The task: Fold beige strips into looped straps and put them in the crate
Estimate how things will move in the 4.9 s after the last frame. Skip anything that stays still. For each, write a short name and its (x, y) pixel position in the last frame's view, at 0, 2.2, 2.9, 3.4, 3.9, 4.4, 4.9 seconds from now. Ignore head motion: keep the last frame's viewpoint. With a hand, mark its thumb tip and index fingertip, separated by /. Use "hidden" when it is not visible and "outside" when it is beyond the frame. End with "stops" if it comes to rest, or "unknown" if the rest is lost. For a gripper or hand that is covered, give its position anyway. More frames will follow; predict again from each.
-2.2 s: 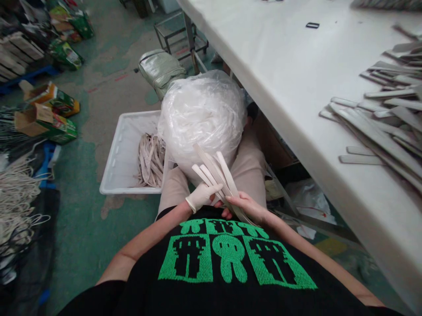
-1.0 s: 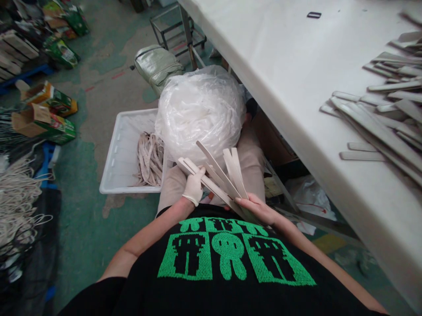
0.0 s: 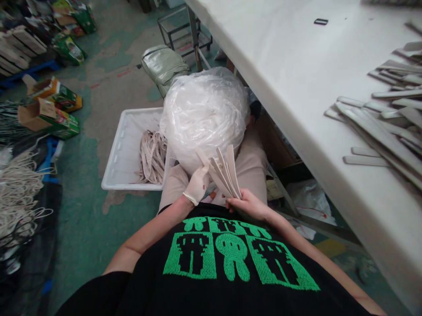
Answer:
bundle of beige strips: (228, 180) (255, 172) (249, 176) (230, 172) (216, 165) (227, 166) (260, 204)
clear plastic sleeve: hidden hidden hidden (196, 159) (203, 182) (203, 172) (203, 163)
right hand: (225, 201)/(225, 204) (248, 173)/(244, 176) (241, 176)/(239, 180) (224, 183)/(217, 184) (203, 177)/(203, 176) (215, 174)/(216, 175) (248, 220)/(250, 224)

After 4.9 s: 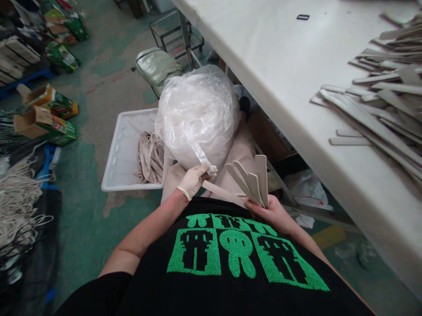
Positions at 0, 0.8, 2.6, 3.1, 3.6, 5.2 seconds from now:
bundle of beige strips: (256, 189) (261, 186) hidden hidden (189, 173) (203, 182)
single beige strip: (226, 195) (232, 181) hidden hidden (170, 178) (181, 182)
clear plastic sleeve: (200, 154) (199, 158) hidden hidden hidden (165, 176)
right hand: (245, 204)/(248, 209) (250, 194)/(255, 205) unknown

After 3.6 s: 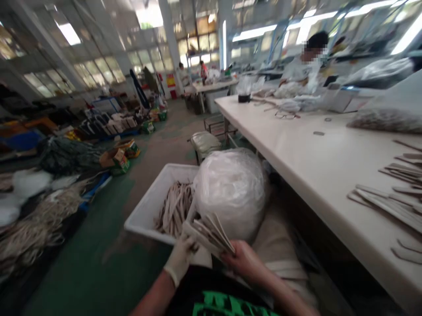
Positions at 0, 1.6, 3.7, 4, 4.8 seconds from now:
bundle of beige strips: (219, 239) (234, 254) (299, 219) (263, 248) (239, 243)
single beige strip: (199, 237) (209, 247) (250, 262) (204, 268) hidden
clear plastic sleeve: hidden (194, 233) hidden (186, 214) hidden
right hand: (217, 256)/(226, 263) (226, 262)/(227, 266) (280, 220)/(276, 218) (253, 255)/(260, 266) (230, 255)/(229, 252)

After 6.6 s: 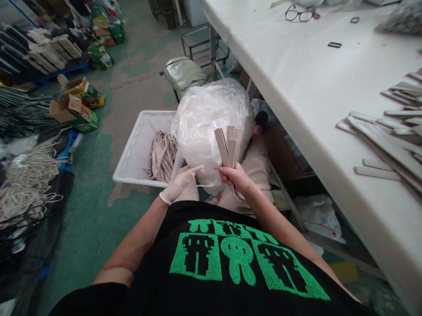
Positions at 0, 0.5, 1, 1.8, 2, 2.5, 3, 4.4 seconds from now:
bundle of beige strips: (229, 154) (237, 146) (232, 152) (238, 177) (237, 176) (246, 178) (238, 182) (195, 190)
single beige strip: hidden hidden hidden (221, 172) (220, 173) (226, 170) (226, 168) (173, 192)
clear plastic sleeve: (210, 171) (218, 176) (218, 171) (206, 151) (206, 150) (208, 144) (209, 142) (148, 187)
left hand: (199, 178)/(205, 168) (216, 183)/(219, 187) (223, 190)/(224, 196) (209, 148)/(212, 149) (208, 148)/(212, 148) (208, 149)/(213, 147) (210, 150)/(215, 147) (155, 186)/(156, 185)
right hand: (217, 169)/(214, 170) (224, 161)/(220, 161) (221, 164)/(219, 166) (233, 183)/(226, 197) (229, 181)/(226, 194) (231, 182)/(235, 189) (233, 185)/(233, 186) (191, 196)/(199, 201)

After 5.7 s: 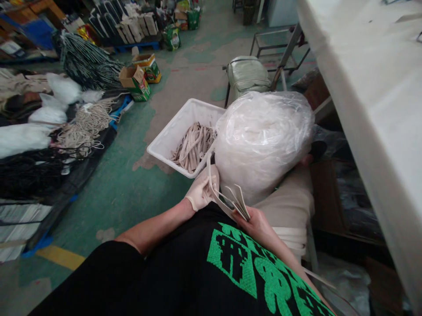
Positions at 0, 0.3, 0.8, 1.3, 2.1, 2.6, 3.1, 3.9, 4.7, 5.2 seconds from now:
bundle of beige strips: (239, 204) (236, 205) (225, 185) (231, 192) (241, 192) (258, 194) (244, 198) (291, 179) (277, 175) (256, 185)
single beige strip: (219, 198) (216, 192) (214, 177) (215, 186) (224, 190) (227, 196) (226, 183) (239, 225) (256, 205) (249, 209)
clear plastic sleeve: (210, 165) (202, 166) (209, 168) (204, 170) (211, 173) (214, 175) (220, 172) (247, 165) (256, 173) (251, 180)
left hand: (208, 176)/(213, 177) (210, 179)/(212, 179) (219, 183)/(216, 181) (214, 178)/(211, 177) (219, 180)/(218, 178) (221, 181)/(222, 180) (226, 186)/(232, 190) (244, 186)/(246, 182) (267, 175)/(266, 172) unknown
right hand: (232, 213)/(236, 221) (234, 211)/(237, 220) (223, 194)/(227, 204) (226, 198)/(230, 207) (232, 201)/(236, 211) (242, 196)/(238, 193) (238, 202)/(235, 202) (273, 182)/(260, 175) (259, 184)/(262, 191) (248, 192)/(250, 198)

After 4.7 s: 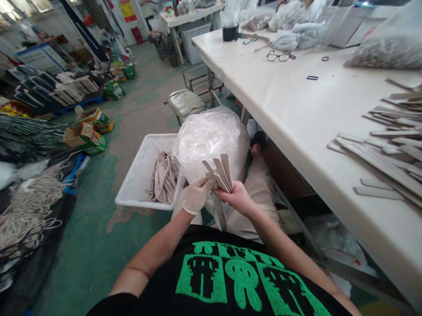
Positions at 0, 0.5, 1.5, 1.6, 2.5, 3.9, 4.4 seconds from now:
bundle of beige strips: (223, 177) (214, 192) (219, 173) (223, 174) (253, 162) (247, 194) (245, 194)
single beige strip: (218, 211) (216, 216) (203, 204) (203, 203) (219, 188) (109, 168) hidden
clear plastic sleeve: (208, 183) (206, 190) (202, 208) (202, 207) hidden (109, 168) hidden
right hand: (212, 191)/(219, 195) (209, 201)/(214, 206) (213, 183)/(215, 185) (213, 184)/(217, 189) (237, 170)/(241, 174) (247, 198)/(246, 196) (249, 198)/(246, 194)

